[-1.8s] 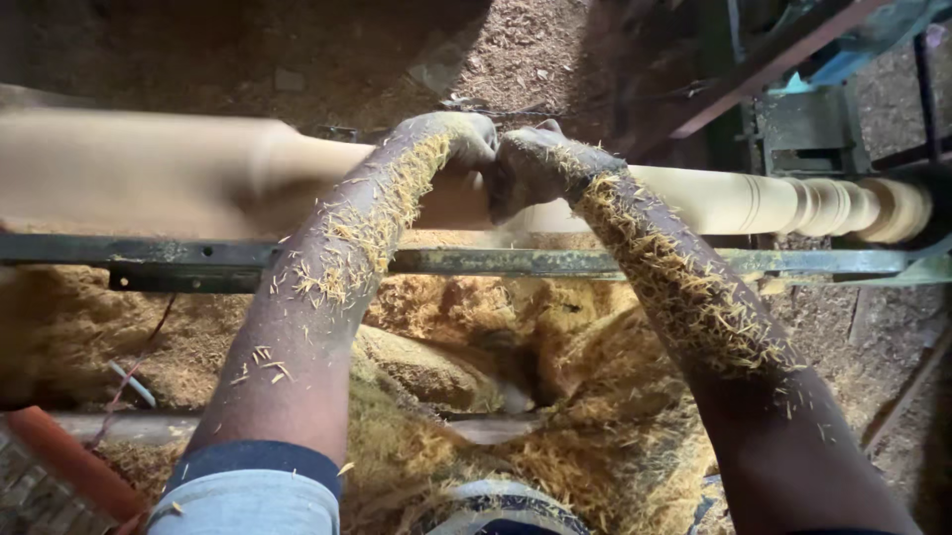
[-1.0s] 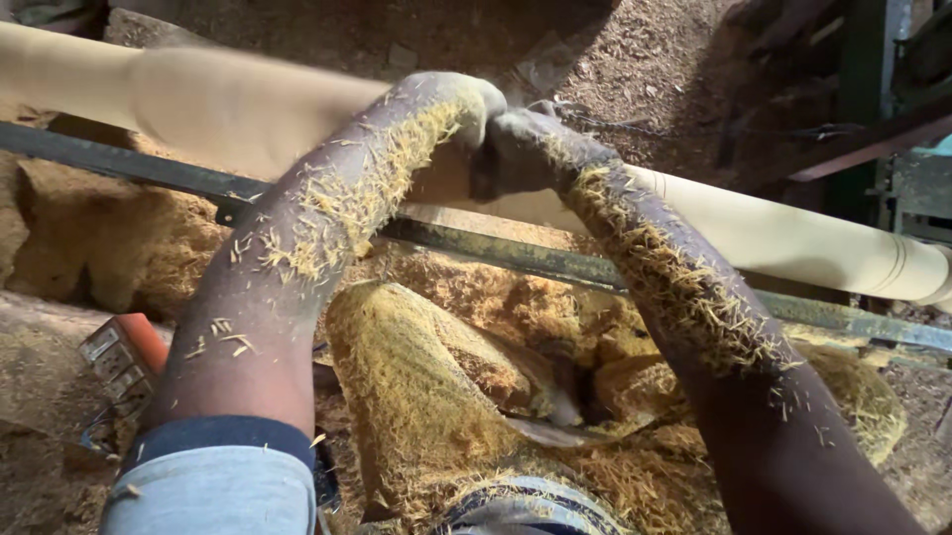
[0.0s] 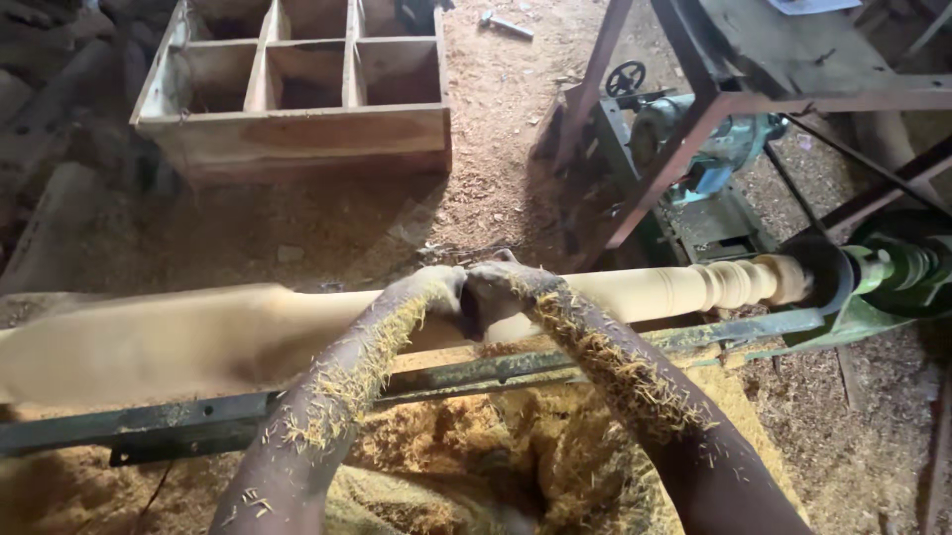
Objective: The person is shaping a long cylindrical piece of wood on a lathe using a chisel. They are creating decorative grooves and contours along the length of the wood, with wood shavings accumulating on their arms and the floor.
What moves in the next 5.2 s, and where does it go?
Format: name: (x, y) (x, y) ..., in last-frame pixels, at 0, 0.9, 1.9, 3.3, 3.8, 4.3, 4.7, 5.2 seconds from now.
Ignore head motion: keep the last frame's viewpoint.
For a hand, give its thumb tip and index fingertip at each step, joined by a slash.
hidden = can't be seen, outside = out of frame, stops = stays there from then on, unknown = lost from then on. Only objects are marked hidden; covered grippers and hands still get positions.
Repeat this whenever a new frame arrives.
dark reddish piece of sandpaper: (470, 308) (491, 282) (484, 312) (451, 323) (422, 336) (382, 339) (415, 336) (458, 316)
left hand: (467, 334)/(476, 304) (475, 294)/(473, 271) (484, 338)/(476, 309) (436, 335)/(445, 311) (402, 338)/(414, 304) (363, 343)/(380, 319) (409, 349)/(424, 316) (447, 328)/(460, 305)
right hand: (478, 339)/(472, 306) (502, 320)/(494, 279) (489, 335)/(488, 304) (463, 349)/(465, 311) (429, 367)/(436, 324) (391, 362)/(401, 322) (428, 360)/(437, 327) (471, 357)/(473, 324)

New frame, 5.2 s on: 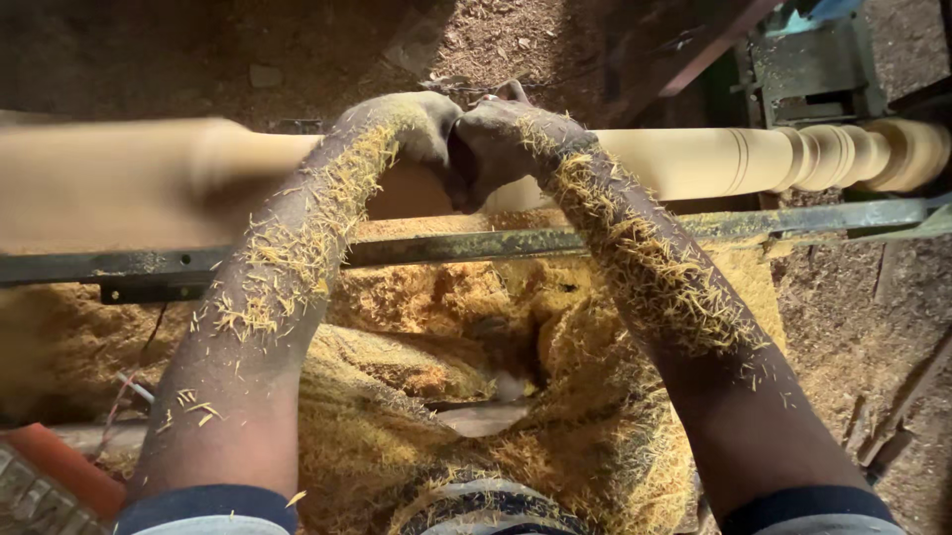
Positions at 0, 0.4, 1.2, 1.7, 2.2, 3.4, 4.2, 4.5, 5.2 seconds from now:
dark reddish piece of sandpaper: (461, 160) (473, 159) (495, 155) (506, 156) (510, 157) (520, 151) (523, 150) (518, 151) (501, 157)
left hand: (446, 174)/(465, 147) (467, 186)/(465, 156) (490, 193)/(480, 155) (498, 198)/(497, 164) (502, 199)/(514, 169) (507, 195)/(512, 166) (512, 193)/(527, 165) (505, 194)/(504, 166) (494, 199)/(495, 153)
right hand: (472, 211)/(478, 172) (480, 203)/(486, 166) (489, 185)/(496, 154) (511, 162)/(491, 146) (591, 124)/(563, 134) (616, 127)/(589, 131) (517, 216)/(500, 167) (522, 206)/(523, 145) (512, 208)/(513, 141)

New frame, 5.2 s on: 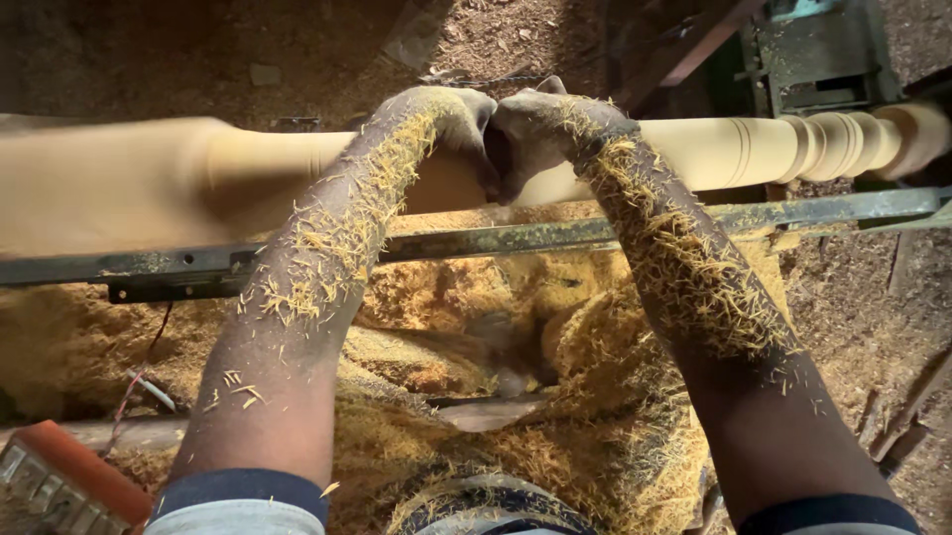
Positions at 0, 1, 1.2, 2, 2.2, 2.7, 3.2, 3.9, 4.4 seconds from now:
dark reddish piece of sandpaper: (497, 152) (435, 169) (399, 172) (289, 192) (300, 196) (373, 177) (437, 164) (487, 161) (501, 156)
left hand: (489, 194)/(490, 147) (405, 165)/(412, 155) (375, 169)/(396, 158) (252, 194)/(276, 149) (283, 171)/(295, 146) (371, 170)/(372, 147) (427, 182)/(445, 142) (489, 218)/(478, 188) (492, 212)/(493, 179)
right hand: (510, 203)/(510, 135) (437, 221)/(430, 174) (407, 220)/(407, 168) (323, 166)/(295, 145) (318, 159)/(300, 151) (403, 164)/(380, 138) (452, 171)/(457, 151) (505, 170)/(515, 137) (523, 180)/(537, 138)

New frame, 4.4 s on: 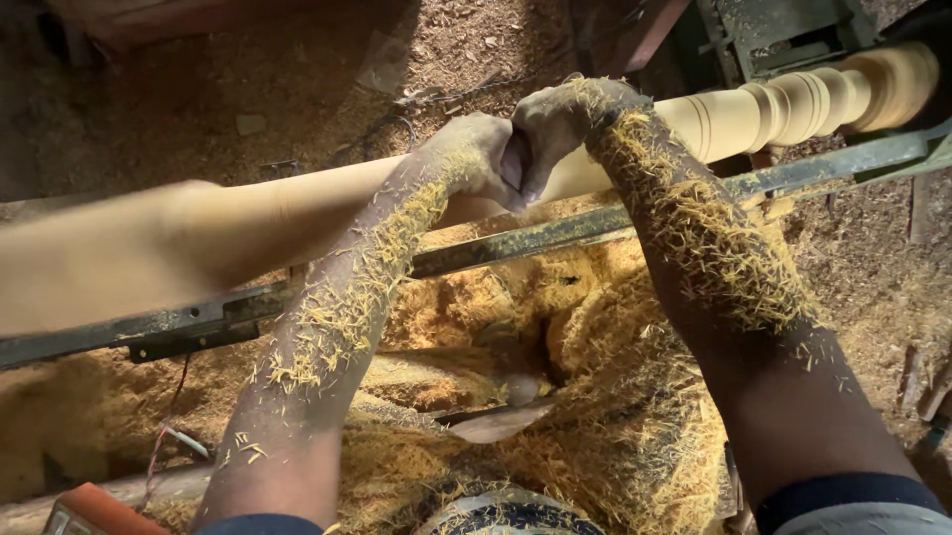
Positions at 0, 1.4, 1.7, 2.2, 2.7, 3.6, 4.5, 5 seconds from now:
dark reddish piece of sandpaper: (515, 160) (528, 146) (534, 144) (540, 142) (548, 140) (547, 137) (561, 135) (565, 133)
left hand: (515, 216)/(511, 184) (525, 195)/(519, 166) (530, 193)/(522, 165) (537, 192)/(523, 155) (544, 192)/(529, 151) (548, 184)/(543, 161) (552, 169)/(555, 159) (553, 158)/(556, 154)
right hand: (540, 180)/(547, 137) (543, 186)/(533, 147) (548, 184)/(537, 148) (550, 181)/(540, 147) (561, 183)/(549, 145) (562, 159)/(545, 120) (573, 172)/(554, 132) (575, 168)/(557, 128)

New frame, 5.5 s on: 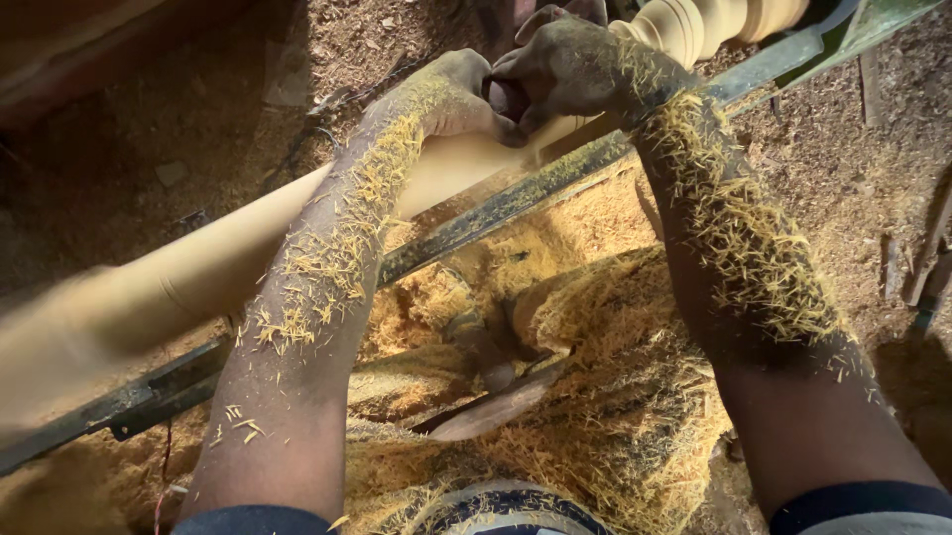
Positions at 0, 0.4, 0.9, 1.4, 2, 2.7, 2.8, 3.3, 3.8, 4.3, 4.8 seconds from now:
dark reddish piece of sandpaper: (506, 98) (513, 97) (526, 88) (538, 84) (555, 79) (566, 74) (568, 75) (584, 67) (574, 72) (528, 94) (511, 100)
left hand: (513, 150)/(502, 135) (540, 146)/(524, 135) (549, 120)/(570, 120) (554, 121)/(563, 120) (586, 107)/(578, 106) (592, 103)/(578, 92) (589, 106)/(583, 99) (589, 103)/(602, 103) (585, 100)/(568, 89) (533, 124)/(526, 111) (515, 135)/(503, 120)
right hand: (524, 129)/(498, 91) (595, 93)/(568, 45) (632, 78)/(621, 23) (569, 95)/(529, 71) (588, 80)/(544, 59) (580, 86)/(552, 60) (586, 92)/(556, 63) (597, 86)/(572, 55) (597, 86)/(559, 54) (577, 103)/(534, 65) (528, 105)/(501, 89)

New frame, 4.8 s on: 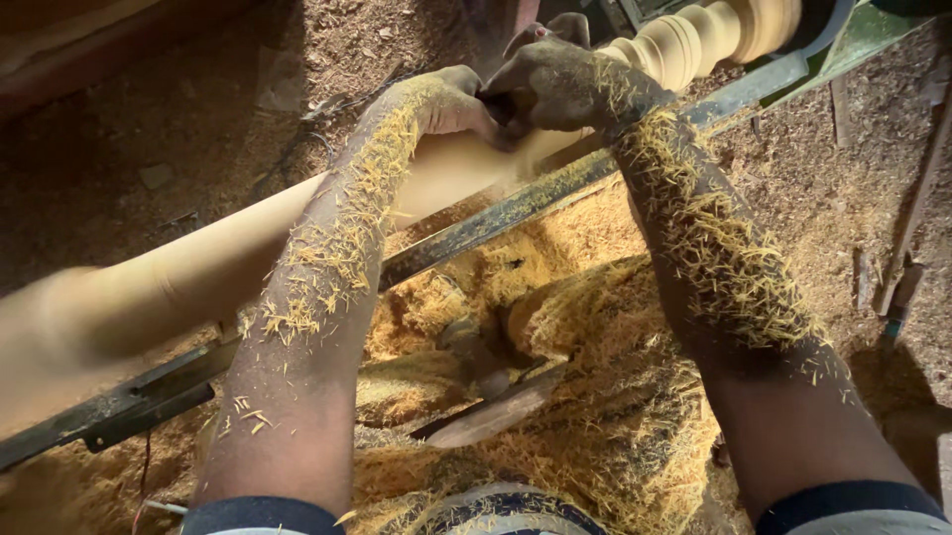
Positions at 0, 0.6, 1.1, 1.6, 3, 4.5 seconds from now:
dark reddish piece of sandpaper: (501, 108) (492, 112) (483, 116) (471, 128) (447, 151) (401, 194)
left hand: (505, 143)/(493, 128) (497, 157)/(492, 126) (490, 161)/(473, 122) (476, 172)/(461, 140) (450, 195)/(441, 167) (386, 234)/(358, 124)
right hand: (518, 115)/(493, 97) (523, 115)/(476, 102) (503, 121)/(471, 107) (487, 148)/(460, 124) (464, 174)/(453, 154) (421, 235)/(408, 185)

